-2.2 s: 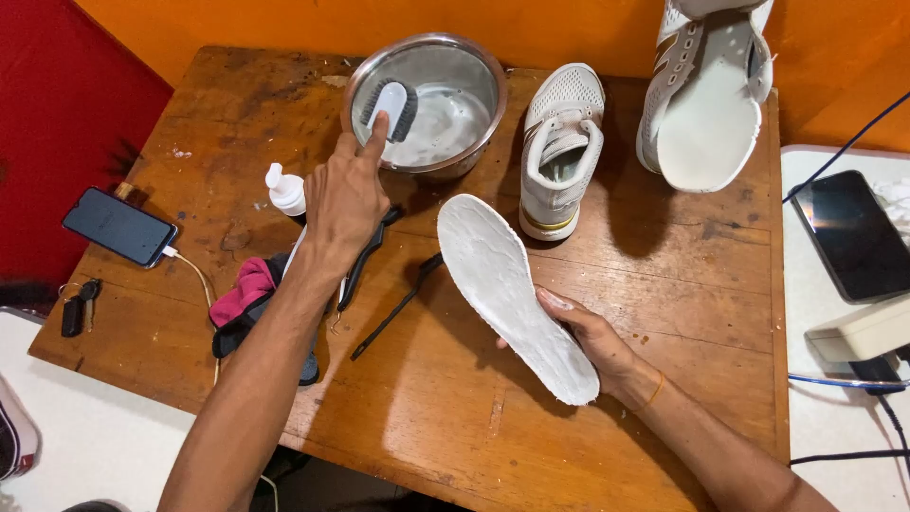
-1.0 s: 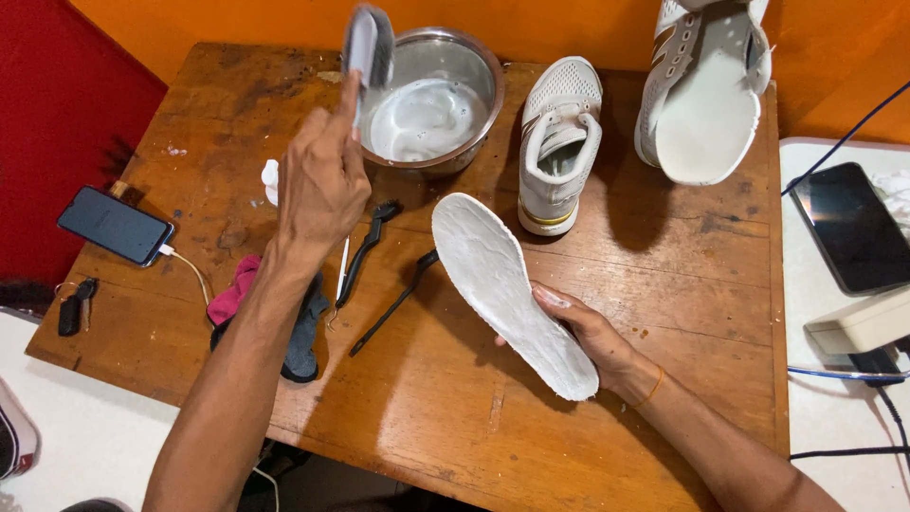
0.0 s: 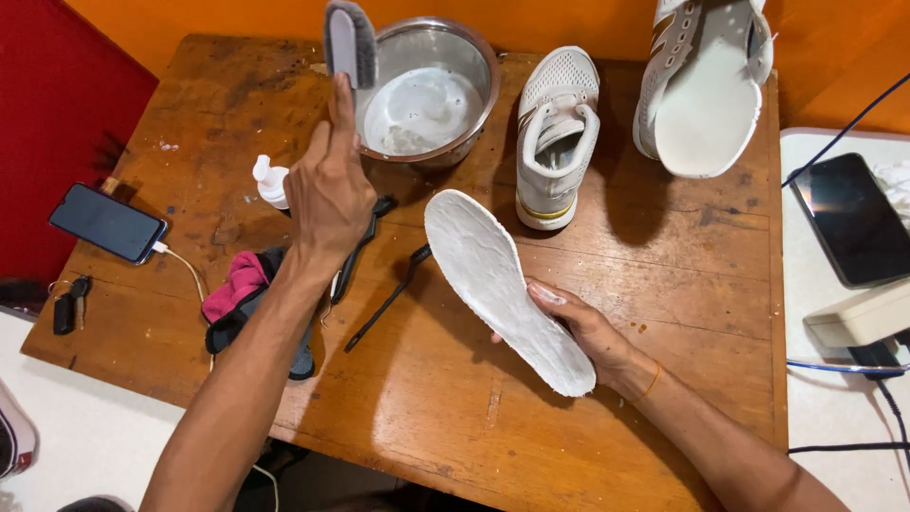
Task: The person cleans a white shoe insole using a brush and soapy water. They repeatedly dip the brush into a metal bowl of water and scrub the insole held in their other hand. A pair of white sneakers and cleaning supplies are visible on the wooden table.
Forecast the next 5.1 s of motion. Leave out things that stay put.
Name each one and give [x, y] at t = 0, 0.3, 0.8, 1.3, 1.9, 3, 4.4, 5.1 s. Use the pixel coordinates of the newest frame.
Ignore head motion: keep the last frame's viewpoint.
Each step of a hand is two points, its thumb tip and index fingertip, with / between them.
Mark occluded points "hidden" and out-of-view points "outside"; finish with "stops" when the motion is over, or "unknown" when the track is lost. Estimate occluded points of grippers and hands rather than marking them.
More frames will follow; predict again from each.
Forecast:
white shoe insole: [505, 296] [503, 296] [504, 296] [503, 298] [504, 297] [513, 280] [527, 310] [525, 320]
long-handled white scrub brush with grey bristles: [330, 145] [335, 149] [331, 147] [332, 152] [328, 156] [314, 186] [395, 236] [308, 109]
left hand: [347, 141]/[342, 80] [351, 145]/[344, 94] [337, 152]/[341, 86] [333, 161]/[355, 85] [337, 164]/[357, 101] [318, 187]/[354, 159] [410, 202]/[427, 170] [336, 87]/[344, 80]
right hand: [527, 286]/[493, 271] [529, 296]/[493, 281] [529, 298]/[492, 282] [527, 298]/[491, 285] [525, 288]/[491, 275] [547, 275]/[512, 257] [531, 313]/[520, 258] [528, 321]/[511, 264]

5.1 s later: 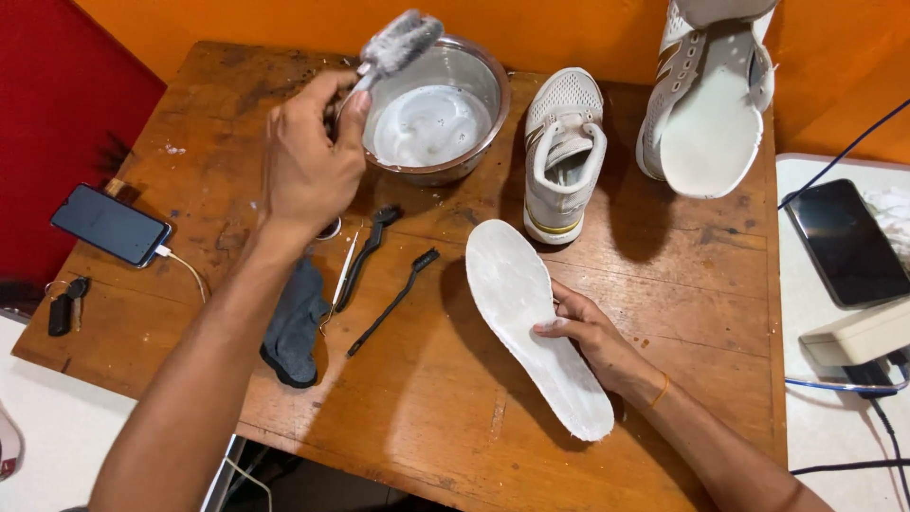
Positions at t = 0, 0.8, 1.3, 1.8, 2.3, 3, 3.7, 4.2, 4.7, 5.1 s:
long-handled white scrub brush with grey bristles: [331, 117] [349, 130] [368, 131] [360, 139] [323, 130] [309, 110] [307, 110] [315, 121] [314, 122] [307, 117]
left hand: [361, 96]/[367, 90] [424, 122]/[406, 121] [420, 122]/[393, 92] [425, 124]/[409, 109] [404, 139]/[389, 129] [418, 143]/[384, 129] [393, 129]/[381, 118] [397, 142]/[387, 128] [404, 145]/[385, 133] [416, 146]/[382, 128]

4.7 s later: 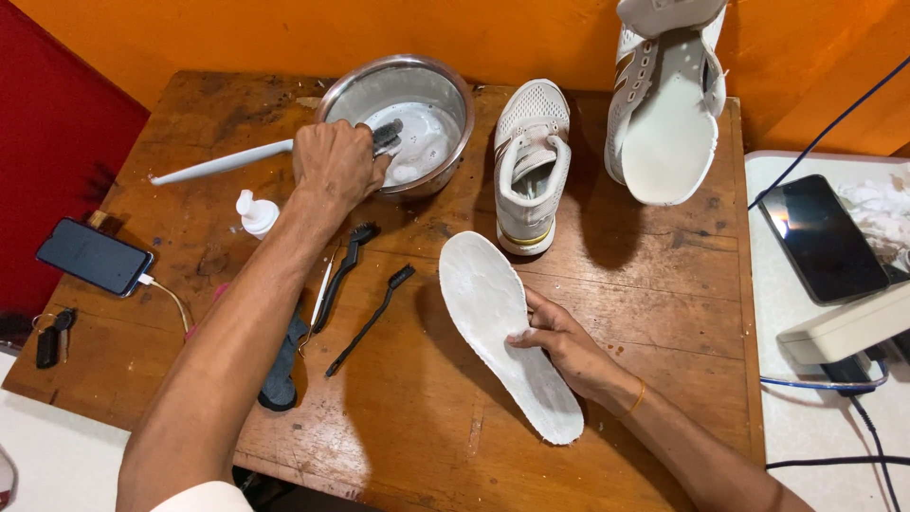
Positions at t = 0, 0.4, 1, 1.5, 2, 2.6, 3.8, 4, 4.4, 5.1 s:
long-handled white scrub brush with grey bristles: [282, 148] [275, 144] [279, 137] [272, 133] [299, 150] [287, 144] [275, 119] [265, 118] [288, 106] [318, 123]
left hand: [374, 165]/[354, 155] [386, 165]/[352, 150] [389, 155]/[349, 152] [406, 133]/[349, 154] [376, 160]/[363, 120] [367, 159]/[358, 143] [405, 142]/[353, 141] [372, 150]/[341, 135] [366, 144]/[356, 140] [370, 164]/[392, 70]

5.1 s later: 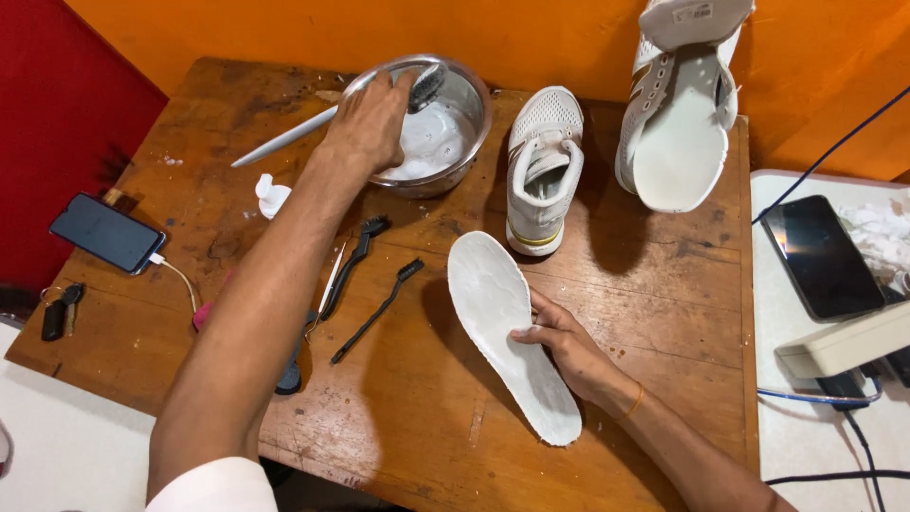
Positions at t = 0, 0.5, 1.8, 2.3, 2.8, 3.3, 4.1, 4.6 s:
white shoe insole: [509, 337] [509, 332] [519, 346] [521, 345] [525, 330] [527, 333] [537, 318] [530, 326]
long-handled white scrub brush with grey bristles: [338, 114] [336, 118] [422, 335] [415, 319] [391, 280] [388, 264] [415, 307] [382, 285]
left hand: [386, 157]/[413, 68] [386, 151]/[423, 77] [473, 337]/[516, 300] [474, 315]/[517, 295] [444, 260]/[475, 221] [424, 255]/[462, 211] [465, 303]/[502, 284] [433, 269]/[460, 235]
right hand: [513, 335]/[504, 278] [516, 333]/[500, 275] [518, 351]/[506, 285] [518, 344]/[510, 273] [525, 330]/[517, 269] [524, 338]/[514, 264] [543, 328]/[528, 298] [524, 339]/[498, 294]

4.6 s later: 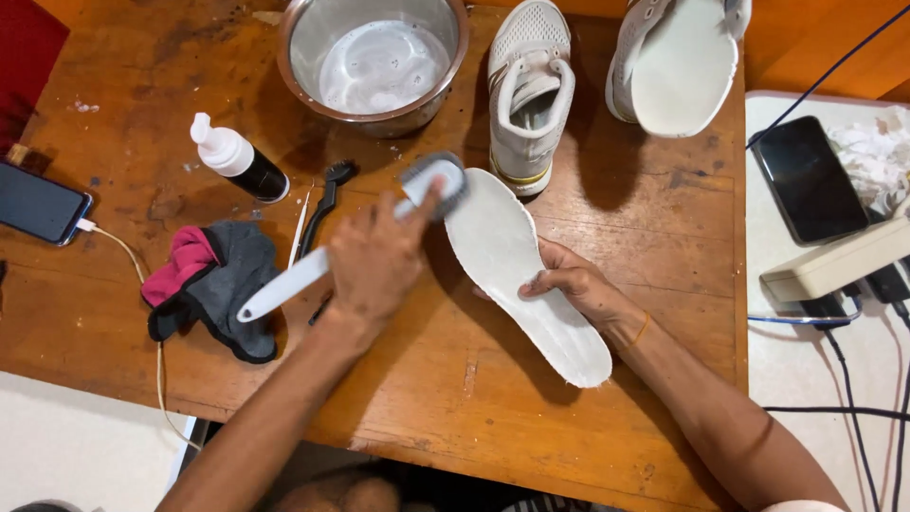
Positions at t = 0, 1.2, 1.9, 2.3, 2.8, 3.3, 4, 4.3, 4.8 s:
white shoe insole: [520, 279] [530, 269] [595, 210] [561, 222] [523, 271] [529, 264] [526, 282] [513, 272] [501, 272]
long-handled white scrub brush with grey bristles: [353, 245] [356, 248] [447, 298] [375, 268] [381, 197] [439, 292] [397, 261] [436, 293] [428, 290]
left hand: [409, 223]/[438, 181] [381, 224]/[396, 194] [479, 292]/[473, 253] [409, 263]/[395, 227] [430, 183]/[439, 165] [481, 273]/[494, 271] [441, 247]/[448, 226] [485, 296]/[499, 274] [471, 302]/[487, 275]
right hand: [515, 293]/[484, 246] [530, 276]/[497, 220] [582, 221]/[591, 204] [735, 223]/[602, 168] [573, 246]/[470, 241] [566, 290]/[519, 236] [527, 358]/[489, 275] [520, 359]/[495, 282] [521, 358]/[495, 286]

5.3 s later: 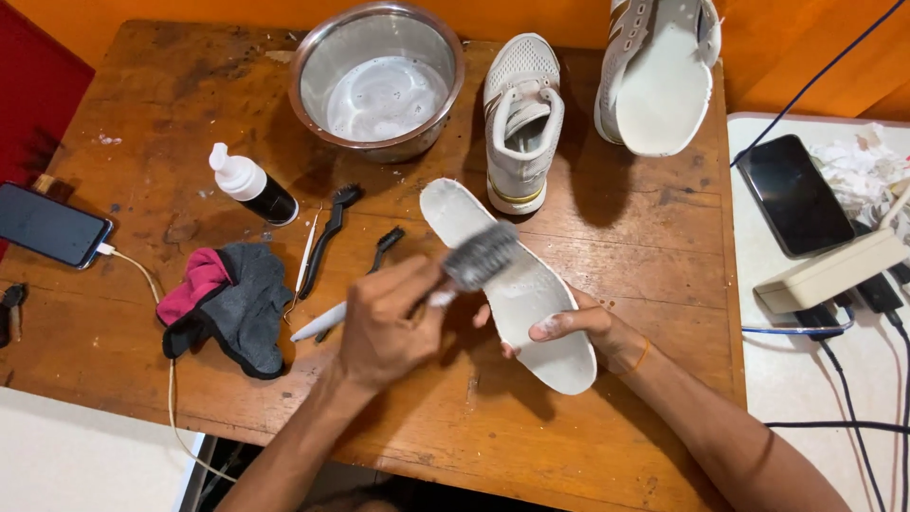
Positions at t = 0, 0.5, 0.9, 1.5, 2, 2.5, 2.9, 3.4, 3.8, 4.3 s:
white shoe insole: [512, 286] [519, 280] [523, 285] [519, 254] [515, 259] [514, 258] [520, 261] [519, 266] [514, 267] [510, 268]
long-handled white scrub brush with grey bristles: [402, 290] [382, 276] [362, 280] [419, 301] [412, 284] [431, 300] [407, 281] [261, 171] [301, 83] [307, 79]
left hand: [446, 291]/[450, 281] [422, 264]/[426, 245] [402, 251]/[407, 233] [478, 313]/[492, 289] [455, 288]/[486, 259] [488, 306]/[525, 281] [451, 279]/[486, 248] [331, 144]/[337, 99] [368, 46]/[381, 59] [350, 76]/[354, 88]
right hand: [527, 332]/[483, 286] [537, 329]/[505, 290] [540, 331]/[507, 295] [584, 234]/[505, 253] [558, 235]/[498, 248] [570, 256]/[539, 254] [562, 236]/[506, 237] [566, 243]/[508, 238] [558, 240]/[493, 236] [548, 241]/[483, 246]

